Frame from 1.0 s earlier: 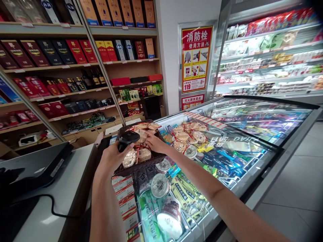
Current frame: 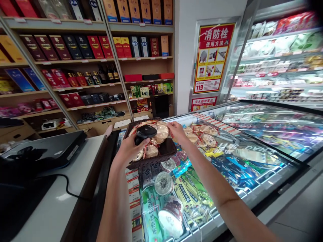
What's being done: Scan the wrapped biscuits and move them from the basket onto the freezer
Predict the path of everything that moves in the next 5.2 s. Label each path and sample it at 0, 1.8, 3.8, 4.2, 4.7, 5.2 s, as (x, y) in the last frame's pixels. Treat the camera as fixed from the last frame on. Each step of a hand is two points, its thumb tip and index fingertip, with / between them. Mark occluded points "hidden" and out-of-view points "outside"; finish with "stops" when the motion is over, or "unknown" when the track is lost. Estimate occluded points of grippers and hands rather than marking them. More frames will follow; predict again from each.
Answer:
black handheld barcode scanner: (145, 132) hidden (155, 134) (137, 132) (140, 133) (151, 133)
wrapped round biscuit: (161, 132) (188, 131) hidden hidden hidden hidden
wrapped round biscuit: (151, 151) (151, 151) (151, 151) (151, 151) (147, 150) (167, 133)
right hand: (167, 124)/(167, 127) (188, 123)/(190, 122) (204, 123)/(201, 120) (189, 122)/(188, 122) (149, 155)/(151, 147) (172, 132)/(171, 130)

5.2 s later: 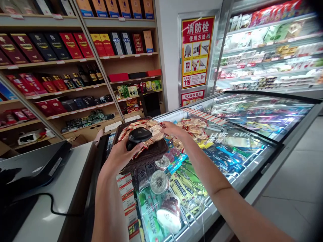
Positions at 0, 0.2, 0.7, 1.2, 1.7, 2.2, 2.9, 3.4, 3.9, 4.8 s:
black handheld barcode scanner: (139, 136) (145, 135) (144, 135) (125, 135) (124, 137) (124, 137) (138, 138) (148, 136) (141, 135) (127, 135)
wrapped round biscuit: (156, 132) (160, 130) (165, 127) (181, 128) hidden hidden hidden hidden hidden hidden
wrapped round biscuit: hidden hidden hidden (147, 141) (147, 141) (147, 147) (157, 133) (164, 130) (190, 123) hidden
left hand: (143, 143)/(138, 143) (150, 143)/(144, 140) (148, 142)/(141, 146) (130, 144)/(123, 149) (127, 143)/(124, 145) (129, 143)/(125, 148) (143, 144)/(139, 145) (152, 143)/(148, 144) unknown
right hand: (162, 131)/(161, 129) (163, 129)/(162, 129) (169, 126)/(167, 116) (186, 122)/(186, 119) (145, 151)/(148, 144) (145, 153)/(149, 143) (159, 129)/(158, 123) (169, 124)/(166, 118) (194, 121)/(198, 118) (154, 130)/(154, 135)

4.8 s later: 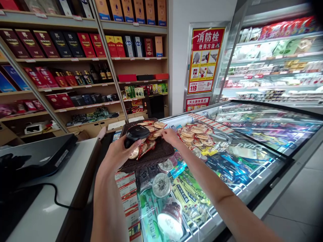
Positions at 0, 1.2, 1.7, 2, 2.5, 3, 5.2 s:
black handheld barcode scanner: (137, 133) (155, 132) (145, 132) (137, 131) (136, 132) (138, 132) (147, 133)
wrapped round biscuit: (157, 134) (185, 123) (200, 126) hidden hidden hidden hidden
wrapped round biscuit: hidden hidden hidden hidden (153, 132) (155, 130) (173, 124)
left hand: (142, 140)/(136, 142) (159, 140)/(152, 143) (149, 140)/(142, 144) (142, 138)/(134, 143) (142, 138)/(136, 140) (143, 138)/(138, 140) (150, 141)/(144, 147)
right hand: (160, 131)/(160, 137) (192, 121)/(191, 122) (204, 123)/(205, 123) (176, 125)/(175, 125) (152, 142)/(152, 143) (163, 133)/(159, 130) (183, 119)/(178, 120)

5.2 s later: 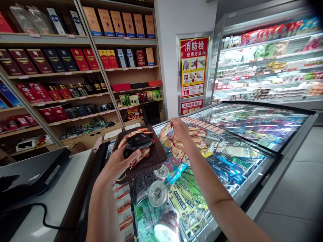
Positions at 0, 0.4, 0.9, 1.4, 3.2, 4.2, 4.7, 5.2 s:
black handheld barcode scanner: (138, 143) (137, 143) (134, 143) (139, 143) (119, 151) (152, 141) (106, 154) (107, 158)
wrapped round biscuit: (166, 130) (169, 139) (165, 134) (161, 130) hidden hidden hidden hidden
left hand: (140, 150)/(136, 156) (140, 150)/(135, 155) (136, 151)/(134, 152) (143, 148)/(139, 145) (125, 155)/(119, 160) (160, 145)/(151, 147) (112, 160)/(108, 164) (114, 162)/(109, 169)
right hand: (175, 124)/(170, 126) (174, 134)/(172, 135) (156, 133)/(158, 130) (163, 132)/(165, 127) unknown

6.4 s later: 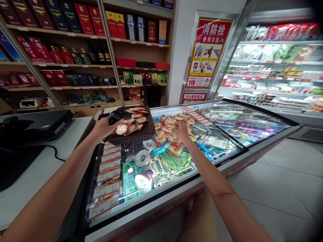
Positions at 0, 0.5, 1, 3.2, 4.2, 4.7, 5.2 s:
black handheld barcode scanner: (120, 116) (93, 125) (112, 120) (106, 126) (138, 118) (101, 126) (101, 128)
wrapped round biscuit: hidden hidden (139, 117) (197, 145) stops
wrapped round biscuit: (121, 130) (121, 130) (121, 130) (127, 127) hidden hidden hidden
left hand: (125, 121)/(119, 126) (96, 130)/(93, 135) (116, 125)/(112, 130) (109, 131)/(104, 137) (143, 123)/(135, 126) (106, 130)/(100, 137) (104, 133)/(99, 140)

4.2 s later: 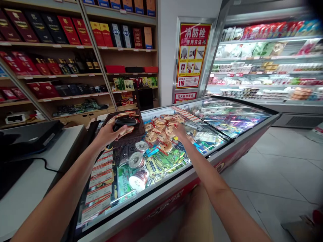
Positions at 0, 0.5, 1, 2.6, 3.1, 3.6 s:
black handheld barcode scanner: (125, 122) (89, 133) (90, 135) (95, 134) (82, 138) (104, 125)
wrapped round biscuit: hidden hidden hidden (131, 124) (131, 124) (136, 119)
left hand: (129, 126)/(123, 130) (94, 136)/(90, 144) (93, 140)/(89, 147) (98, 138)/(94, 144) (84, 141)/(83, 148) (108, 128)/(107, 133)

